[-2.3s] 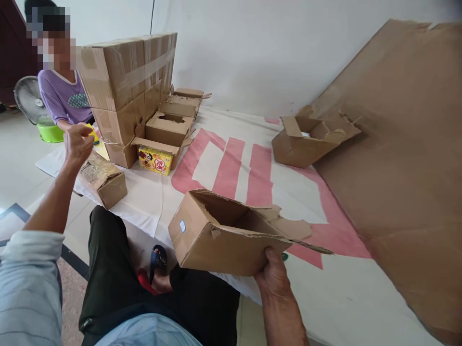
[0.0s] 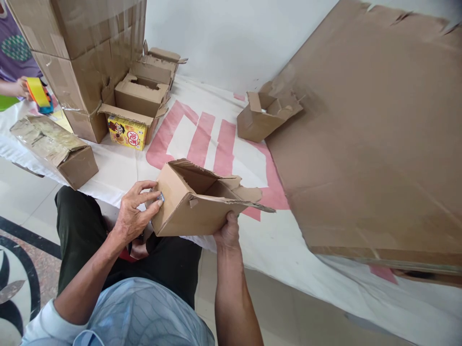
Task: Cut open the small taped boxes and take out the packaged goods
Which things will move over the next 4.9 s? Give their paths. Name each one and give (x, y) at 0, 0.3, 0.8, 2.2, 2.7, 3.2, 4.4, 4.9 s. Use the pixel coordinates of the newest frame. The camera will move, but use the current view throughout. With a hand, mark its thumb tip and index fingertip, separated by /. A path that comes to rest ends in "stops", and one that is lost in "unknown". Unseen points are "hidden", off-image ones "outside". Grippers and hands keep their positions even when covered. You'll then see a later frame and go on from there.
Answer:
left hand: (160, 201)/(165, 198) (158, 199)/(165, 198) (161, 202)/(164, 201) (154, 204)/(158, 208) (157, 205)/(158, 207) (154, 202)/(154, 208) unknown

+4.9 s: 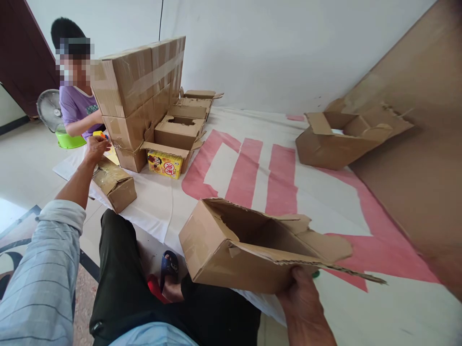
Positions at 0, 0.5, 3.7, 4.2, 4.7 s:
open brown cardboard box with torn flaps: (250, 248) (249, 248) hidden hidden (173, 151)

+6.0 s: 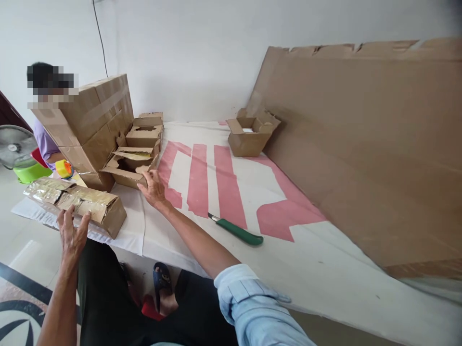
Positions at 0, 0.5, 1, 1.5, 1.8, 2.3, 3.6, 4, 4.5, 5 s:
open brown cardboard box with torn flaps: (131, 169) (127, 184) (134, 166) (135, 172) stops
small taped cardboard box: (95, 210) (96, 206) (98, 208) (112, 211) (124, 214) (162, 223) (162, 221) (166, 226) stops
green utility knife: (237, 231) (237, 231) (237, 231) (237, 231) (237, 231) (237, 231) (222, 221) (203, 224) (205, 224) (206, 225)
right hand: (140, 183)/(140, 172) (121, 201)/(122, 205) (147, 172)/(143, 171) (138, 205)/(138, 193) (159, 212)/(158, 199) (192, 212)/(187, 201) (217, 219)/(219, 225) (200, 224)/(201, 227) (204, 226)/(204, 231) (204, 228)/(206, 233)

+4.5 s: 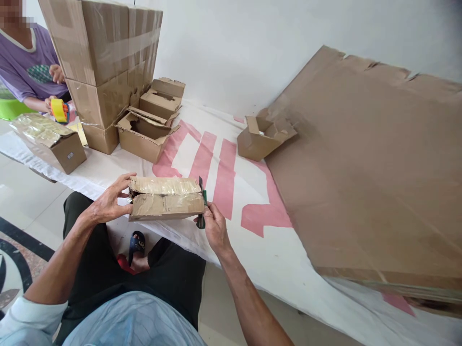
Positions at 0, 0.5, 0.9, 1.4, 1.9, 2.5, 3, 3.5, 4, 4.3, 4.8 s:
green utility knife: (202, 203) (203, 204) (201, 205) (201, 205) (199, 205) (171, 193) (162, 188) (159, 186) (205, 192) (201, 191) (261, 196)
left hand: (137, 207)/(143, 192) (141, 201)/(146, 191) (135, 196)/(140, 196) (136, 198)/(142, 195) (138, 187)/(138, 187) (139, 199)/(142, 189) (137, 200)/(141, 188) (136, 197)/(139, 190) (140, 198)/(147, 190) (142, 196)/(147, 189) (144, 194)/(148, 184)
right hand: (202, 204)/(197, 208) (201, 206)/(198, 211) (200, 207)/(196, 210) (200, 207)/(197, 209) (197, 207)/(194, 207) (174, 195)/(165, 195) (165, 187)/(162, 193) (165, 184)/(174, 189) (207, 190)/(212, 196) (201, 190)/(202, 192) (263, 196)/(254, 199)

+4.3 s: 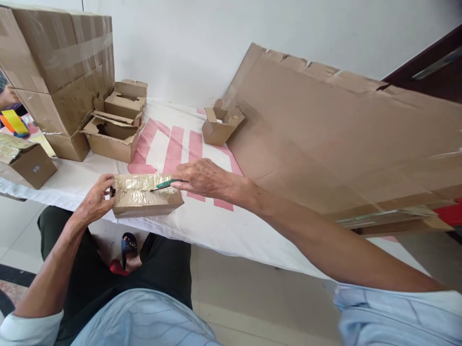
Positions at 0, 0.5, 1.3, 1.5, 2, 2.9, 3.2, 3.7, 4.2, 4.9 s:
green utility knife: (167, 184) (219, 178) (219, 198) (225, 211) stops
red and clear rice cracker packet: hidden hidden (148, 190) (148, 190) (148, 190) (148, 190) (148, 190) (148, 190) (144, 193) (156, 162)
left hand: (118, 199)/(123, 191) (120, 197)/(123, 187) (125, 200)/(121, 168) (126, 204)/(122, 169) (119, 200)/(123, 174) (125, 211)/(122, 171) (127, 212)/(125, 171) (126, 212)/(122, 172) (127, 214)/(119, 171) (129, 213)/(123, 174)
right hand: (170, 183)/(172, 185) (219, 179)/(214, 183) (182, 194)/(177, 184) (173, 210)/(169, 207) (169, 211)/(168, 205) (180, 185)/(179, 181) (184, 186)/(178, 178) (167, 193)/(168, 192) (164, 191)/(163, 192) (181, 135)/(184, 141)

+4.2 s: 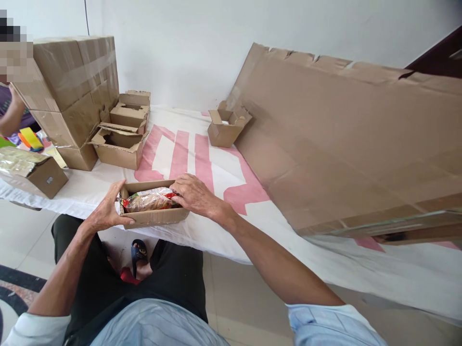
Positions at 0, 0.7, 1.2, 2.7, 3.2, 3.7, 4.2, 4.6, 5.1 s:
red and clear rice cracker packet: (150, 200) (158, 171) (151, 168) (142, 160) (137, 142) (139, 137) (142, 150) (142, 149) (141, 128)
left hand: (136, 221)/(127, 179) (137, 220)/(131, 181) (130, 198)/(125, 166) (116, 158)/(107, 155) (110, 142)/(111, 142) (127, 149)/(120, 134) (134, 167)/(130, 142) (134, 166)/(128, 141) (130, 156)/(123, 123)
right hand: (172, 196)/(171, 198) (184, 142)/(187, 148) (173, 131)/(179, 138) (165, 156)/(174, 162) (166, 149)/(170, 159) (152, 148)/(155, 149) (148, 154)/(152, 159) (148, 154)/(153, 159) (154, 143)/(154, 145)

